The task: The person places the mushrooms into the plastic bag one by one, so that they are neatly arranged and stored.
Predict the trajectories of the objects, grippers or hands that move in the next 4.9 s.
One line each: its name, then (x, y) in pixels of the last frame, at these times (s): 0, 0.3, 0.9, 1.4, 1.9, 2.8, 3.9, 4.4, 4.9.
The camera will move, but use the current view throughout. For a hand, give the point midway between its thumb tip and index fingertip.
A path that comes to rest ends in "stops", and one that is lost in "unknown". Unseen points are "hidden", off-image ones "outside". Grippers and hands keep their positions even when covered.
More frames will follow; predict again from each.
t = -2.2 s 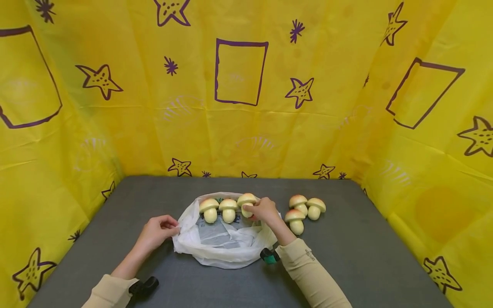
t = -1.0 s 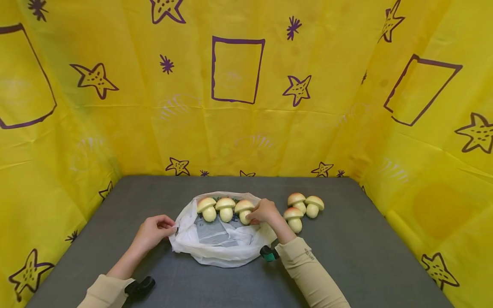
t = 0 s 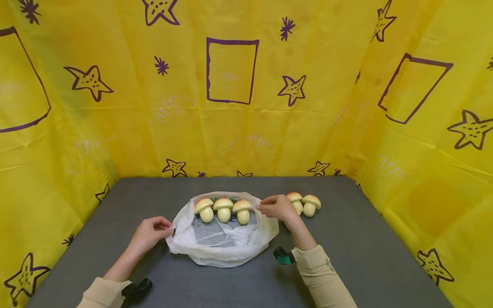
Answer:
yellow toy mushroom: (291, 219) (291, 219) (291, 219) (291, 219) (291, 219) (289, 218) (293, 215) (288, 212) (276, 206)
right hand: (256, 206) (268, 204) (289, 205) (300, 211) (298, 223) (292, 225) (294, 222) (288, 219) (276, 214)

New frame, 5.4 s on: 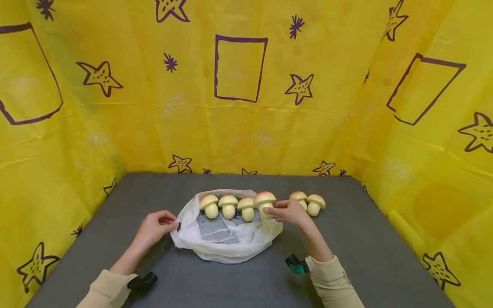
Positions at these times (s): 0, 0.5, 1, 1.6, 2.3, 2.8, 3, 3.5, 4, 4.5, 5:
yellow toy mushroom: (265, 203) (249, 202) (232, 206) (217, 215) (211, 224) (210, 227) stops
right hand: (265, 210) (249, 210) (232, 215) (215, 227) (209, 235) (207, 239) (207, 239) (208, 239) (210, 234) (227, 217) (252, 202)

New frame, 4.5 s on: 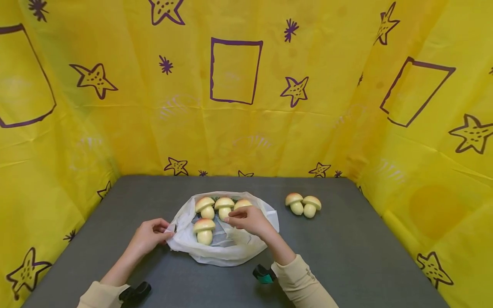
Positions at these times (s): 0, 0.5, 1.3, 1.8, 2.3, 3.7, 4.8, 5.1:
right hand: (224, 220) (249, 204) (286, 196) (304, 200) (314, 207) (311, 213) (314, 218) (313, 218)

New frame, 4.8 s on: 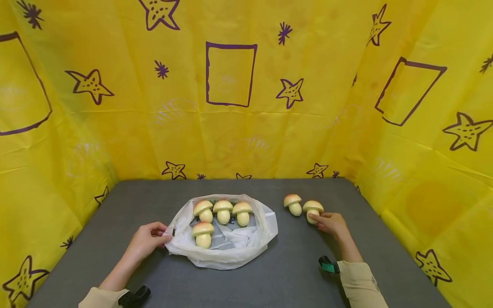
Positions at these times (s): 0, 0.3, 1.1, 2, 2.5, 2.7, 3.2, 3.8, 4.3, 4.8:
yellow toy mushroom: (313, 210) (312, 210) (303, 209) (287, 208) (274, 207) (270, 206) (258, 207) (243, 210) (234, 214) (228, 219)
right hand: (312, 219) (311, 219) (302, 218) (286, 219) (273, 217) (268, 217) (257, 217) (242, 221) (231, 225) (227, 231)

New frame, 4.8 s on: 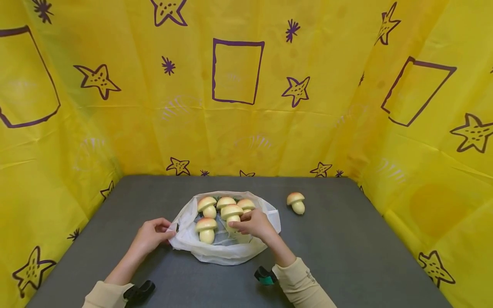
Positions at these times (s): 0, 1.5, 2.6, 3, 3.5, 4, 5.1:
yellow toy mushroom: (232, 216) (227, 228) stops
right hand: (230, 228) (226, 241) (235, 231) (244, 221) (260, 211) (274, 206) (298, 202)

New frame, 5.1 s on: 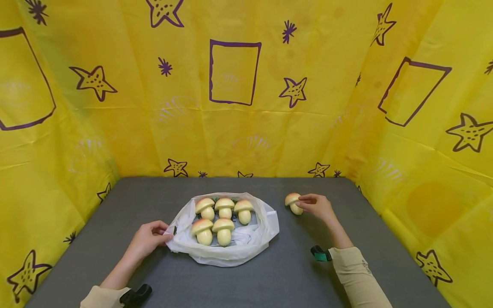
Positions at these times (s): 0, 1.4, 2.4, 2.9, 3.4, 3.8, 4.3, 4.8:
yellow toy mushroom: (293, 203) (293, 202) (293, 202) (294, 204) (295, 204) (291, 204) (284, 205) (279, 207)
right hand: (297, 203) (296, 207) (295, 208) (295, 210) (295, 210) (291, 211) (285, 213) (279, 216)

